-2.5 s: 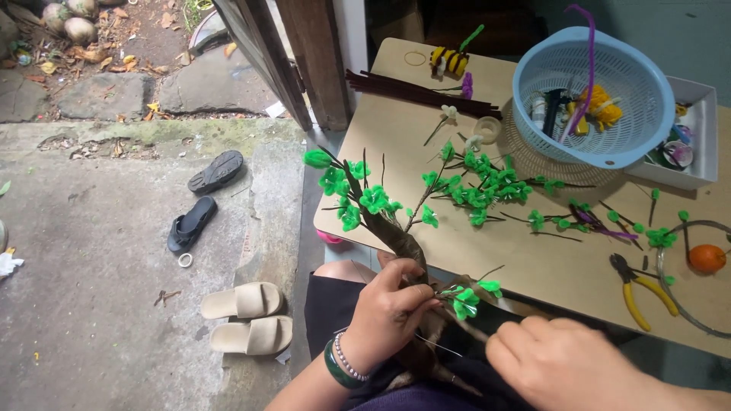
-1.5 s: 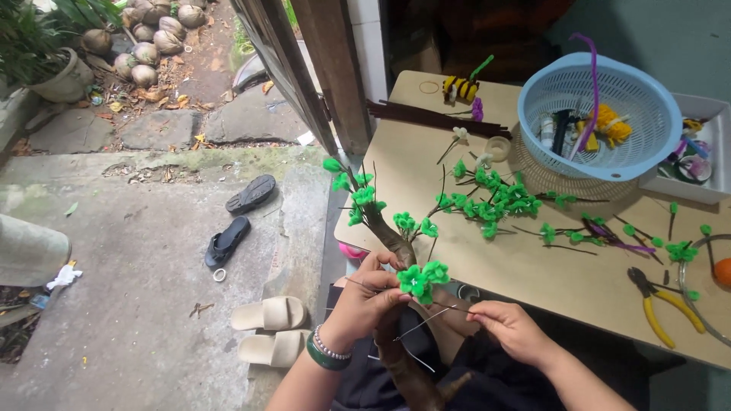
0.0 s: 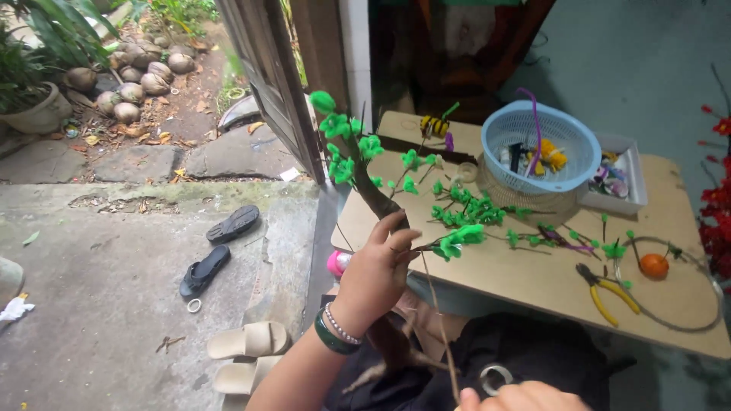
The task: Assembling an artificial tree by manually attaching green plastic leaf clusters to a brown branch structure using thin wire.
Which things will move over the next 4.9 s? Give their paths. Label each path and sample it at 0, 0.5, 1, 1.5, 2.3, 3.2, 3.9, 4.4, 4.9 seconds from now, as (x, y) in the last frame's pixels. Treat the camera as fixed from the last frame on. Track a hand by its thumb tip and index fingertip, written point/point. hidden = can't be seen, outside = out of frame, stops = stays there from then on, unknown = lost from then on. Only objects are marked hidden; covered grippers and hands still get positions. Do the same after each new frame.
artificial tree with brown trunk and green leaves: (386, 217) (375, 254) (414, 256) (425, 259) (452, 266) (432, 297) (384, 251) (413, 266) (398, 252)
roll of brown floral tape: (496, 379) (460, 362) (464, 361) (467, 353) (469, 354) (464, 350) (449, 342) (464, 358) (451, 353)
left hand: (404, 256)/(417, 248) (385, 267)/(387, 262) (416, 293)/(418, 287) (427, 300)/(422, 292) (397, 345)/(389, 289) (394, 373)/(416, 318) (395, 315)/(382, 260) (386, 357)/(408, 299) (406, 315)/(391, 261)
right hand: (472, 387)/outside (497, 357)/(494, 342) (509, 307)/(503, 306) (433, 300)/(426, 296) (457, 300)/(463, 302) (466, 340)/(499, 329) (442, 373)/(423, 346) (464, 279)/(467, 284) (456, 346)/(464, 332)

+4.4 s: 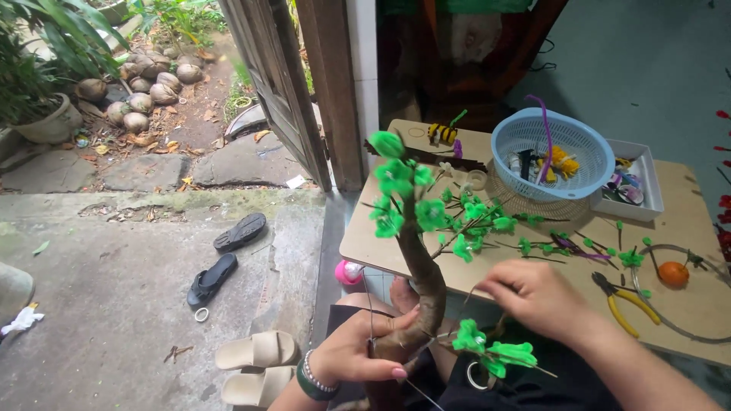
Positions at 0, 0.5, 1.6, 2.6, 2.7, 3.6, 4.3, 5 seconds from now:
artificial tree with brown trunk and green leaves: (427, 280) (410, 263) (410, 257) (415, 256) (419, 259) (407, 248) (405, 267) (459, 302)
left hand: (401, 374)/(422, 314) (420, 329)/(404, 273) (416, 321)/(405, 267) (401, 336)/(412, 277) (402, 347)/(417, 288) (425, 297)/(400, 251) (427, 346)/(418, 325) (439, 362)/(445, 306)
right hand: (479, 291)/(483, 296) (475, 364)/(483, 350) (478, 340)/(481, 321) (486, 312)/(512, 317) (489, 304)/(510, 311) (448, 356)/(436, 342) (483, 357)/(496, 364) (538, 264)/(536, 269)

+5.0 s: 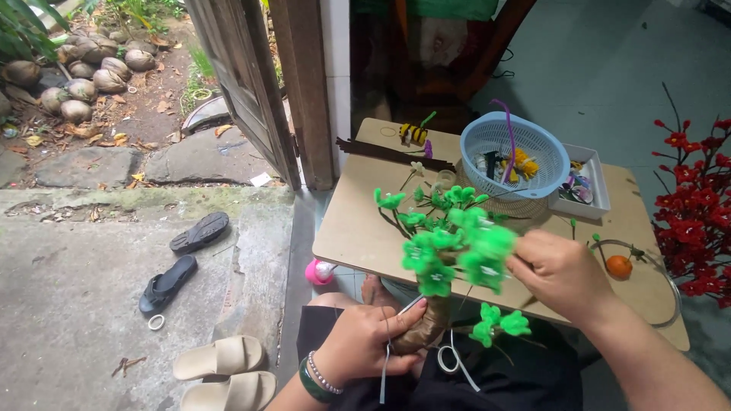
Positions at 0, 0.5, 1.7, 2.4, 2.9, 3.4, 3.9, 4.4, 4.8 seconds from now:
artificial tree with brown trunk and green leaves: (436, 299) (419, 249) (372, 267) (342, 224) (312, 195) (256, 198) (336, 222) (453, 259) (450, 292)
roll of brown floral tape: (448, 358) hidden hidden (419, 294) (406, 289) (420, 302) outside outside outside
left hand: (418, 359)/(423, 303) (415, 311)/(413, 265) (394, 317)/(377, 328) (361, 269)/(332, 281) (337, 259)/(317, 254) (306, 263)/(283, 260) (425, 315)/(405, 293) (464, 316)/(448, 314) (465, 329)/(438, 319)
right hand: (509, 260)/(507, 265) (463, 315)/(459, 305) (467, 330)/(463, 332) (486, 334)/(478, 321) (408, 297)/(411, 307) (419, 315)/(419, 316) outside (491, 349)/(497, 324) (477, 315)/(483, 303)

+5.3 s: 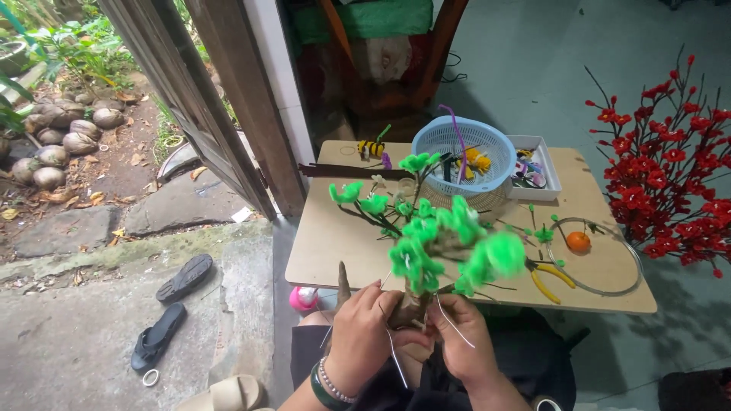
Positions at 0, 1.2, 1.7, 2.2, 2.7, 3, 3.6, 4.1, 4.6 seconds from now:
artificial tree with brown trunk and green leaves: (420, 280) (413, 297) (407, 276) (408, 278) (406, 276) (401, 276) (406, 266) (387, 264) (397, 268)
left hand: (429, 344)/(398, 293) (386, 348)/(374, 341) (400, 342)/(396, 304) (386, 360)/(393, 301) (388, 333)/(400, 296) (395, 338)/(394, 292) (387, 332)/(399, 292) (390, 327)/(383, 282) (382, 332)/(392, 291)
right hand: (430, 306)/(428, 310) (463, 328)/(456, 330) (418, 386)/(393, 372) (446, 308)/(441, 311) (463, 331)/(459, 328) (418, 378)/(411, 374) (469, 300)/(495, 311) (439, 349)/(433, 352) (464, 304)/(491, 315)

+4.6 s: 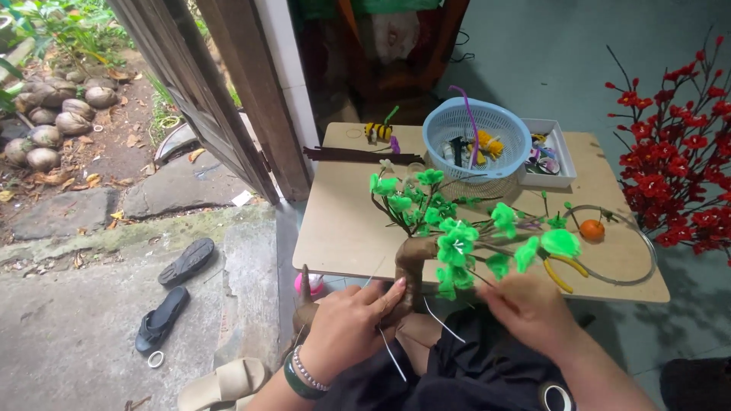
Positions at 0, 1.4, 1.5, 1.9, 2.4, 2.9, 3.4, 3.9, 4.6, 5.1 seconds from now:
artificial tree with brown trunk and green leaves: (412, 257) (385, 266) (388, 263) (404, 263) (366, 262) (349, 262) (353, 284) (350, 290) (342, 285) (341, 283)
left hand: (396, 322)/(408, 282) (394, 311)/(381, 289) (396, 310)/(386, 292) (389, 299)/(398, 275) (381, 301)/(370, 279) (372, 322)/(345, 278) (350, 346)/(323, 338) (322, 353)/(286, 316) (339, 310)/(340, 309) (334, 311)/(335, 311)
right hand: (481, 295)/(510, 307) (492, 304)/(483, 304) (502, 310)/(492, 307) (470, 316)/(484, 320) (409, 352)/(391, 334) (435, 299)/(430, 309) (404, 346)/(406, 355) (379, 364)/(383, 365) (377, 359)/(376, 360) (375, 352)/(373, 351)

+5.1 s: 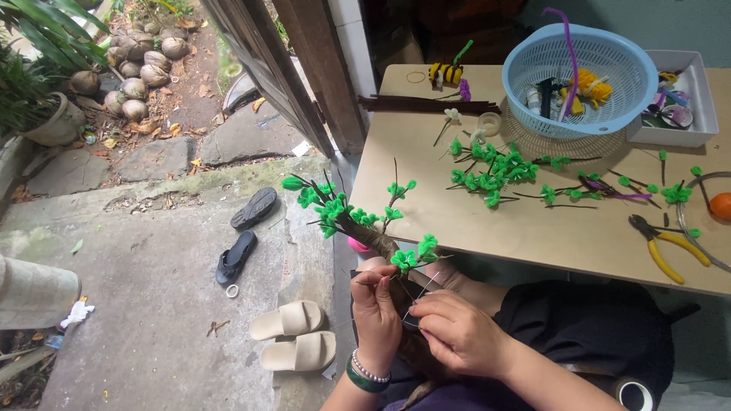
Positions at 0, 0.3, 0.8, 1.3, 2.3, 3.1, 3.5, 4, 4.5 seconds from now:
artificial tree with brown trunk and green leaves: (389, 253) (388, 254) (395, 256) (394, 257) (392, 254) (389, 255) (392, 255) (396, 255) (429, 252)
roll of brown floral tape: (634, 395) (634, 395) (575, 371) (525, 350) hidden (450, 340) hidden hidden hidden
left hand: (381, 281)/(383, 281) (379, 282)/(383, 281) (400, 288)/(397, 280) (400, 294)/(396, 296) (416, 295)/(394, 277) (398, 287)/(406, 279) (405, 288)/(405, 276) (411, 292)/(409, 286) (441, 297)/(427, 266)
right hand: (423, 330)/(421, 328) (420, 348)/(414, 346) (463, 317)/(469, 323) (417, 219)/(421, 223) (463, 341)/(452, 332) (412, 294)/(406, 285) (402, 212)/(415, 212) (403, 216)/(413, 218) (411, 219)/(433, 213)

